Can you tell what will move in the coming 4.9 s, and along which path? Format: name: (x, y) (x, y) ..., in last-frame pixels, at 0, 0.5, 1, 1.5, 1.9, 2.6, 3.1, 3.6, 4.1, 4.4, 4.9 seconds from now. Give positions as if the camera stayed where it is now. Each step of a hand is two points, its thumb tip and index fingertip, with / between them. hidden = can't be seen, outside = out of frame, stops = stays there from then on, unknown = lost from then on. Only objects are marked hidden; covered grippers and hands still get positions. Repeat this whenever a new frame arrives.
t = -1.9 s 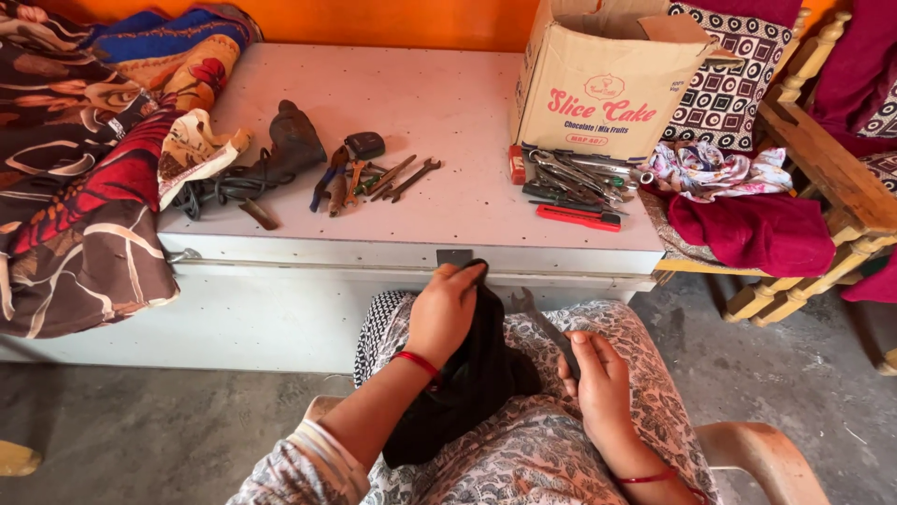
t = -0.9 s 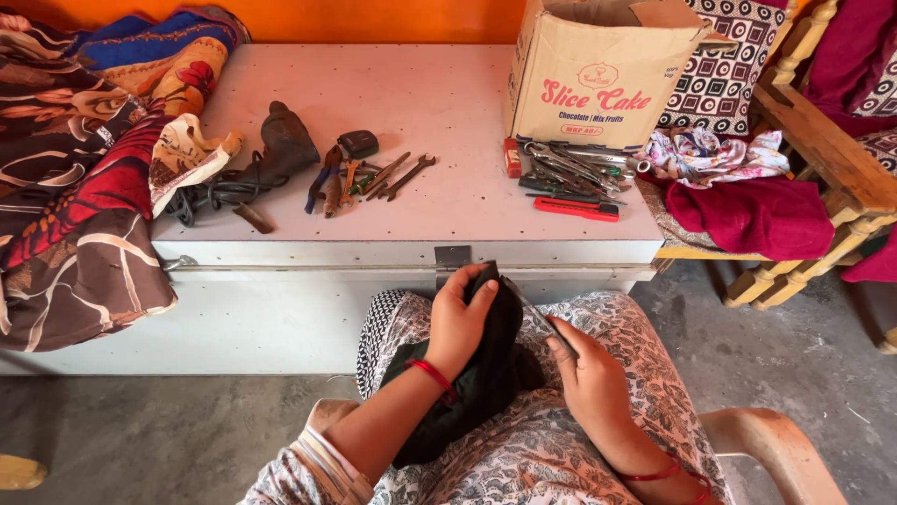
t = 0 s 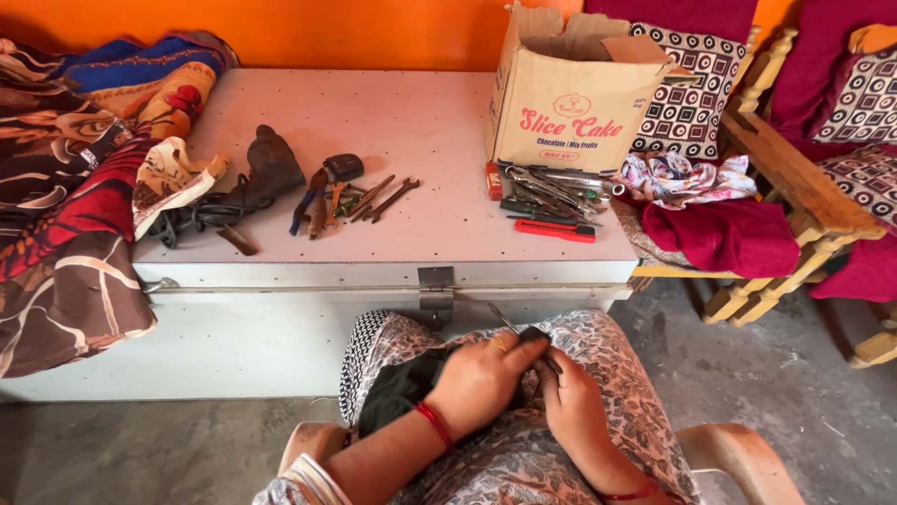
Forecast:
black cloth: (404, 387) (403, 390) (417, 390) (413, 392) (451, 416) (410, 391) (462, 404) (455, 410) (410, 394) (415, 393) (425, 406)
grey open-end wrench: (526, 337) (522, 338) (537, 335) (535, 336) (550, 331) (535, 349) (501, 341) (510, 359) (530, 345) (543, 366) (534, 357)
left hand: (512, 366)/(536, 341) (511, 365)/(534, 338) (532, 382)/(560, 354) (521, 373)/(548, 342) (470, 327)/(491, 289) (519, 368)/(543, 342) (473, 313)/(486, 314) (496, 318)/(491, 308) (538, 392)/(558, 366) (504, 357)/(530, 324) (513, 371)/(539, 344)
right hand: (541, 362)/(543, 343) (538, 364)/(537, 349) (583, 346)/(557, 368) (578, 347)/(556, 381) (597, 344)/(555, 352) (552, 356)/(543, 355) (511, 384)/(507, 350) (506, 391)/(497, 378) (580, 348)/(546, 379) (561, 358)/(534, 365) (561, 350)/(536, 378)

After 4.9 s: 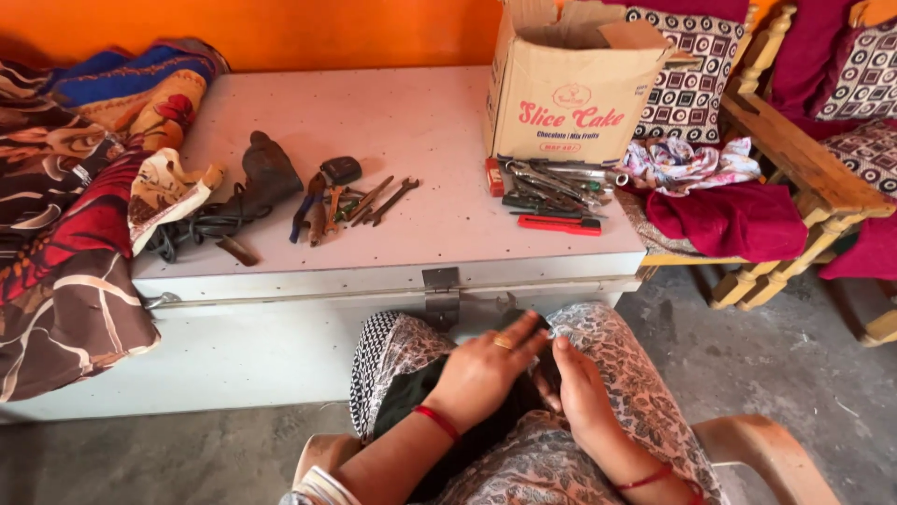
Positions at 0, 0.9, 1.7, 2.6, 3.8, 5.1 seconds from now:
black cloth: (428, 396) (502, 438) (510, 448) (591, 457) (513, 382) (401, 394)
dark double-ended wrench: (392, 201) (392, 201) (392, 201) (493, 263) hidden (484, 334)
left hand: (515, 358)/(542, 330) (476, 379)/(470, 348) (503, 427)/(493, 395) (575, 451)/(581, 444) (531, 292)/(534, 284) (477, 342)/(498, 307)
right hand: (564, 336)/(539, 364) (581, 238)/(582, 228) (598, 276)/(603, 255) (518, 284)/(524, 269) (604, 364)/(609, 311) (500, 358)/(489, 336)

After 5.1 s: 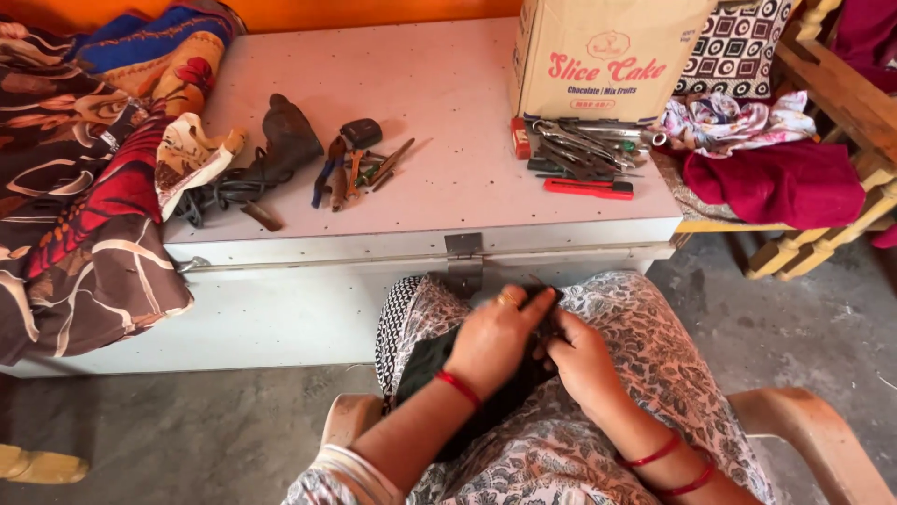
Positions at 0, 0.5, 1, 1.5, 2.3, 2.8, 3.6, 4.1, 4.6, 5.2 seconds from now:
black cloth: (448, 379) (483, 391) (486, 382) (479, 383) (439, 379) (431, 371) (473, 393) (475, 371) (440, 362) (474, 377)
dark double-ended wrench: (547, 323) (536, 314) (531, 324) (532, 329) (549, 319) (548, 314) (548, 316) (569, 301) (540, 298) (534, 316)
left hand: (525, 326)/(547, 291) (498, 306)/(505, 266) (484, 290)/(492, 267) (470, 283)/(475, 260) (524, 327)/(542, 299) (519, 323)/(539, 292) (527, 311)/(528, 309) (464, 269)/(462, 264) (543, 355)/(567, 318) (483, 289)/(503, 260)
right hand: (546, 342)/(533, 320) (546, 343)/(533, 304) (537, 349)/(524, 315) (534, 346)/(524, 311) (545, 337)/(534, 309) (547, 332)/(538, 302) (538, 325)/(540, 332) (617, 287)/(598, 297) (568, 332)/(559, 304) (552, 343)/(555, 300)

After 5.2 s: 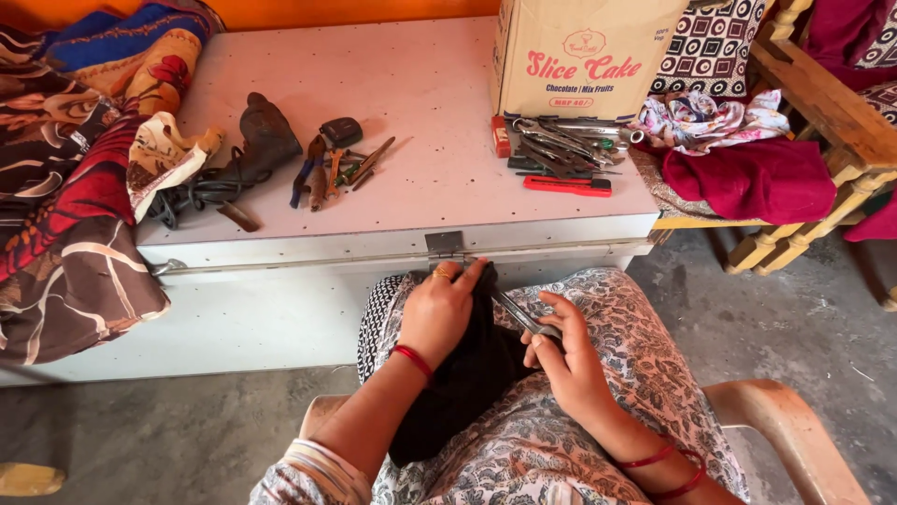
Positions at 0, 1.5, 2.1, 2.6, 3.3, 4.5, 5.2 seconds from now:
black cloth: (460, 376) (468, 394) (436, 392) (465, 395) (416, 370) (459, 388) (419, 374)
left hand: (467, 287)/(486, 257) (486, 310)/(508, 274) (496, 319)/(515, 286) (487, 311)/(503, 282) (522, 347)/(543, 316) (481, 303)/(501, 277) (506, 332)/(530, 304)
right hand: (537, 339)/(539, 296) (576, 321)/(534, 315) (565, 322)/(535, 308) (559, 325)/(531, 308) (571, 320)/(541, 304) (552, 332)/(533, 307) (556, 329)/(536, 303)

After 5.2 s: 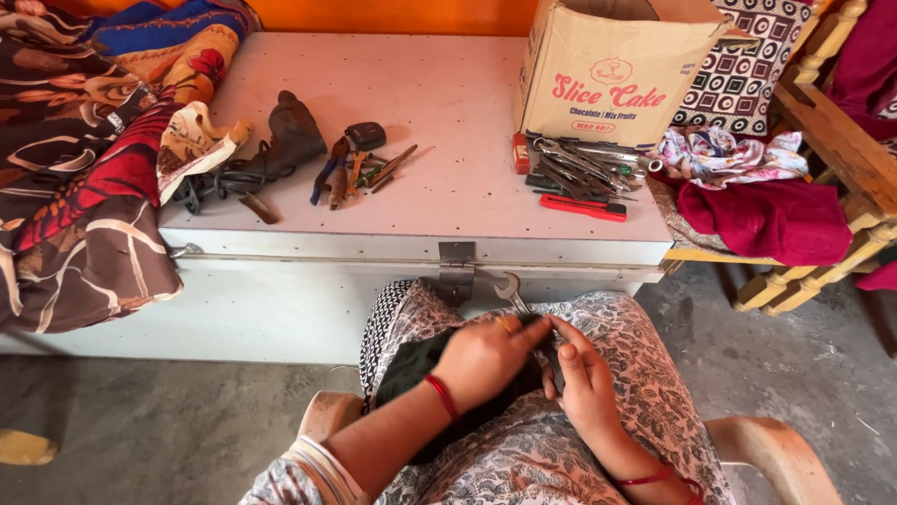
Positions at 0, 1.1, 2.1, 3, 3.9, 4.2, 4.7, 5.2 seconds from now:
black cloth: (428, 376) (466, 400) (459, 382) (482, 391) (474, 382) (471, 381) (477, 391) (468, 388)
dark double-ended wrench: (530, 323) (527, 334) (489, 352) (528, 336) (514, 336) (517, 336) (523, 336) (516, 338)
left hand: (516, 344)/(542, 320) (498, 309)/(500, 276) (444, 264)/(453, 290) (482, 315)/(489, 292) (474, 295)/(484, 284) (484, 303)/(491, 298) (491, 311)/(479, 286) (487, 304)/(493, 308)
right hand: (566, 346)/(547, 320) (542, 355)/(534, 335) (511, 382)/(505, 355) (544, 360)/(537, 343) (534, 363)/(526, 346) (535, 365)/(525, 348) (540, 363)/(531, 346) (539, 361)/(526, 352)

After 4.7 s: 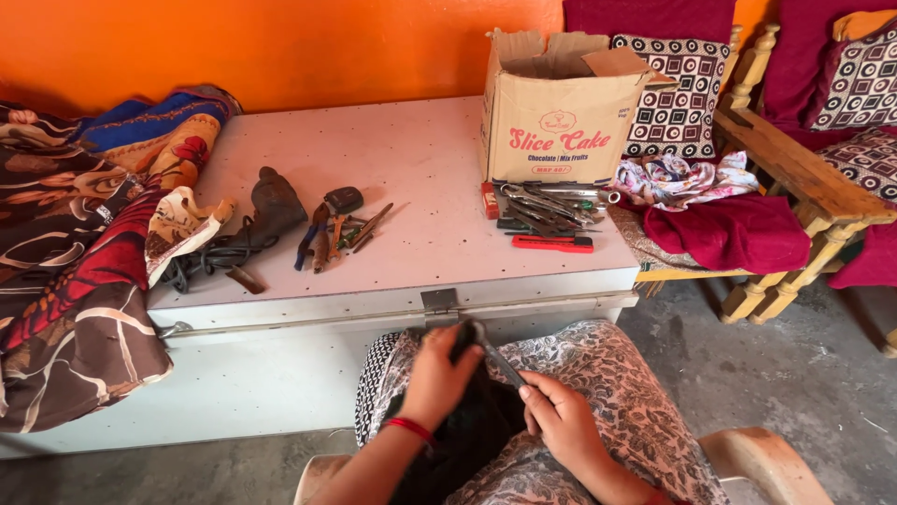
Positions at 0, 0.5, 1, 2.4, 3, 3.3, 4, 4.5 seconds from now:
black cloth: (465, 428) (456, 426) (455, 425) (452, 428) (446, 423) (409, 420) (419, 415) (412, 410)
dark double-ended wrench: (506, 368) (499, 370) (508, 367) (493, 379) (486, 377) (513, 367) (515, 353) (520, 351)
left hand: (471, 346)/(457, 323) (466, 339)/(473, 343) (452, 328)/(445, 318) (452, 330)/(441, 321) (411, 307)/(422, 334) (506, 392)/(513, 363) (523, 403)/(541, 381) (516, 398)/(540, 363)
right hand: (525, 392)/(516, 377) (523, 390)/(510, 383) (528, 385)/(519, 375) (519, 396)/(505, 392) (511, 396)/(499, 386) (540, 373)/(518, 366) (546, 371)/(530, 350) (556, 365)/(538, 341)

